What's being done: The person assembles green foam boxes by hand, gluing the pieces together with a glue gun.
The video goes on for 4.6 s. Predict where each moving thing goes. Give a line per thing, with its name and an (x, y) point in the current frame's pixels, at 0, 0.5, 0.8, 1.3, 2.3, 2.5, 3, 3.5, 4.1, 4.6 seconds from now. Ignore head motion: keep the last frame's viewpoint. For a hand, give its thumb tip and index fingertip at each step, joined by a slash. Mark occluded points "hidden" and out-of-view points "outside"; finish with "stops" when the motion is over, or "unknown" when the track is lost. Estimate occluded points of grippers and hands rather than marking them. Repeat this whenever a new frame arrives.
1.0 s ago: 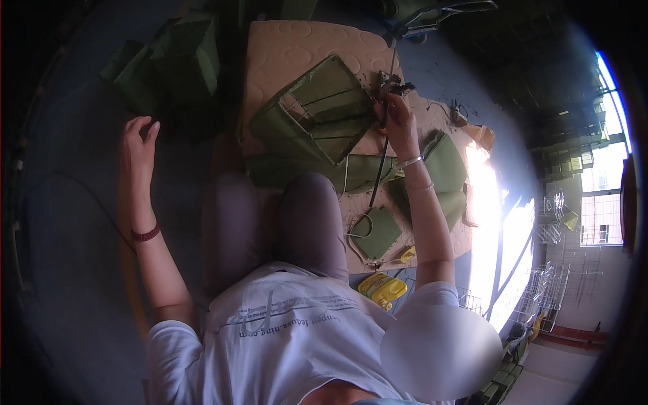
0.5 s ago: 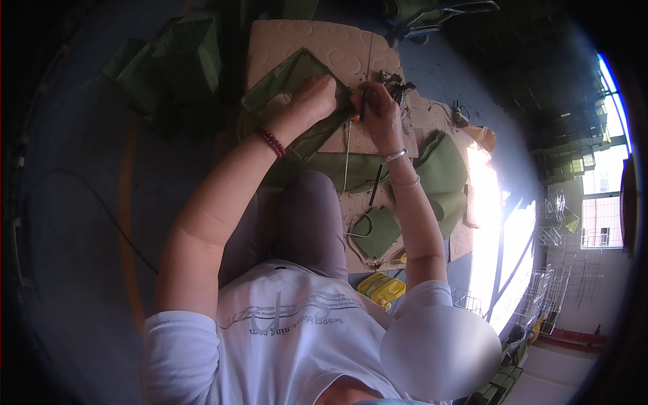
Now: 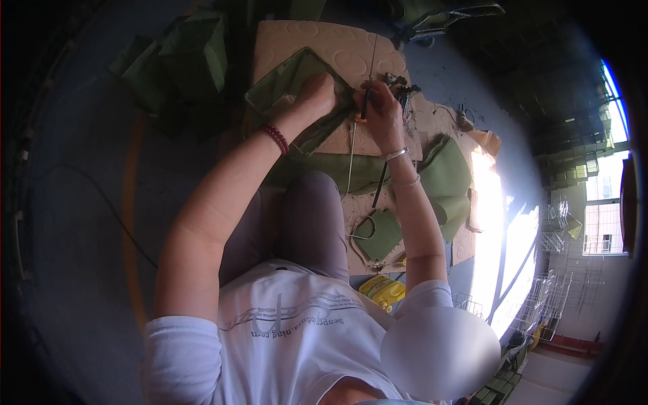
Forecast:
green foam box with wire frame: (302, 101) (311, 99) (311, 99) (311, 99) (311, 99) (311, 99) (304, 96) (305, 60) (305, 80) (278, 85)
black-handled scissors: (369, 87) (372, 87) (372, 78) (358, 80) (338, 66) (338, 67) (340, 69) stops
left hand: (332, 97)/(328, 96) (317, 97)/(308, 103) (316, 93)/(309, 96) (316, 99)/(305, 103) (320, 147)/(295, 138) (325, 145)/(304, 134) (301, 82)/(287, 81) (281, 38)/(272, 25) (264, 97)/(266, 90) (258, 124)/(258, 138)
right hand: (354, 96)/(364, 88) (360, 95)/(368, 86) (366, 97)/(372, 83) (383, 82)/(372, 69) (342, 75)/(343, 68) (346, 73)/(344, 63) (343, 61)/(341, 64) (342, 34)/(339, 31) (315, 86)/(320, 57) (376, 147)/(382, 146)

